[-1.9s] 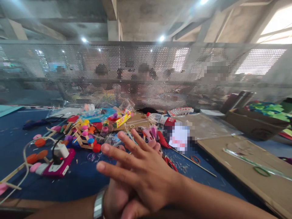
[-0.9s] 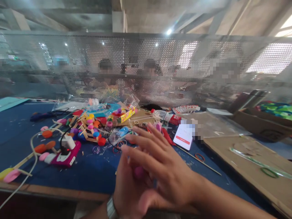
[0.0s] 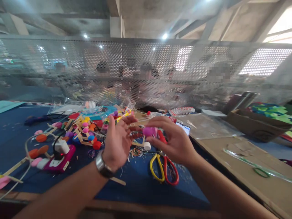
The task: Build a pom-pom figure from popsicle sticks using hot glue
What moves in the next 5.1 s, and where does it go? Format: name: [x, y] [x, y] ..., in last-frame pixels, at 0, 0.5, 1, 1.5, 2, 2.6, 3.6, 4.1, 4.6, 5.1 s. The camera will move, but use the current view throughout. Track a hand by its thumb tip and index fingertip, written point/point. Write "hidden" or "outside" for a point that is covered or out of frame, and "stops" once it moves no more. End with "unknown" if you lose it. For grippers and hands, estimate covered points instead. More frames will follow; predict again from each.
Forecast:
left hand: [112, 112]/[134, 117] [137, 139]/[136, 127] [131, 141]/[134, 137] [133, 139]/[134, 140] [133, 140]/[134, 139] [133, 139]/[134, 139] [135, 137]/[135, 138] stops
right hand: [145, 138]/[143, 129] [149, 129]/[147, 124] [148, 130]/[149, 126] [147, 131]/[147, 127] [145, 132]/[146, 129] [143, 136]/[144, 130] [150, 127]/[149, 128] [145, 132]/[146, 128] stops

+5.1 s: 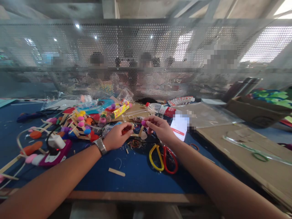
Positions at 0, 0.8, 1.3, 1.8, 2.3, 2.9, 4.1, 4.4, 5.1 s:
right hand: [144, 122]/[143, 121] [146, 120]/[142, 117] [146, 120]/[137, 116] [142, 124]/[135, 118] [143, 123]/[136, 121] [143, 123]/[135, 122] [142, 122]/[136, 126] [142, 122]/[137, 126] [139, 130]/[138, 124]

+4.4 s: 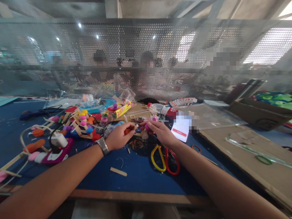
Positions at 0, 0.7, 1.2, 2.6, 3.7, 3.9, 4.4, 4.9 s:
magenta pom-pom ball: [147, 127] [147, 126] [152, 122] [149, 127] [148, 126] stops
popsicle stick figure with orange pom-pom and white cap: [138, 134] [137, 136] [138, 131] [134, 132] [133, 131] stops
right hand: [145, 122]/[139, 126] [142, 130]/[140, 124] [145, 125]/[145, 120] [142, 129]/[144, 123] [145, 125]/[138, 123] [151, 120]/[141, 119] [146, 122]/[141, 124] [145, 123]/[141, 122]

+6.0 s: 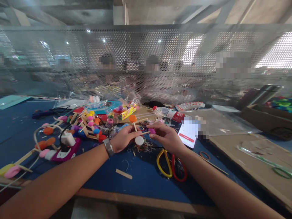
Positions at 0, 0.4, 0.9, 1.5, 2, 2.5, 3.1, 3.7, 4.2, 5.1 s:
right hand: [147, 134]/[145, 127] [152, 128]/[145, 125] [151, 128]/[145, 128] [148, 130]/[145, 131] [147, 131]/[146, 128] [147, 133]/[146, 130] [146, 133]/[146, 130] [146, 136]/[144, 129] stops

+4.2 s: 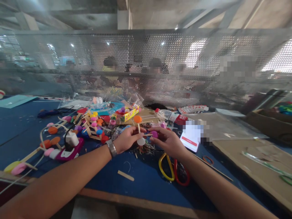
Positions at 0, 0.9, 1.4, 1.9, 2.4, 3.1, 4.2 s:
left hand: [147, 134]/[146, 132] [148, 134]/[145, 132] [146, 134]/[144, 132] [147, 133]/[143, 132] [151, 139]/[145, 135] stops
right hand: [148, 138]/[146, 131] [149, 138]/[146, 130] [149, 139]/[145, 128] [149, 140]/[147, 126] [151, 134]/[148, 123] [151, 134]/[148, 124] [156, 130]/[146, 131]

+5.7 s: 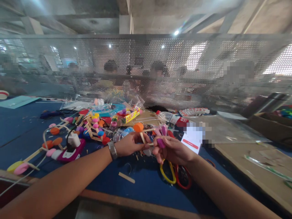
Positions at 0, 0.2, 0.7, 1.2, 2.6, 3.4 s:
magenta pom-pom ball: [161, 143] [161, 143] [161, 143] [160, 144] [164, 134] [164, 139]
left hand: [155, 148]/[150, 145] [154, 147]/[150, 145] [154, 147]/[149, 145] [154, 147]/[148, 144] [150, 137]/[145, 129] [151, 143]/[146, 136]
right hand: [164, 140]/[155, 145] [163, 140]/[156, 145] [162, 142]/[155, 146] [162, 141]/[155, 146] [156, 135]/[153, 135] [155, 141]/[148, 132]

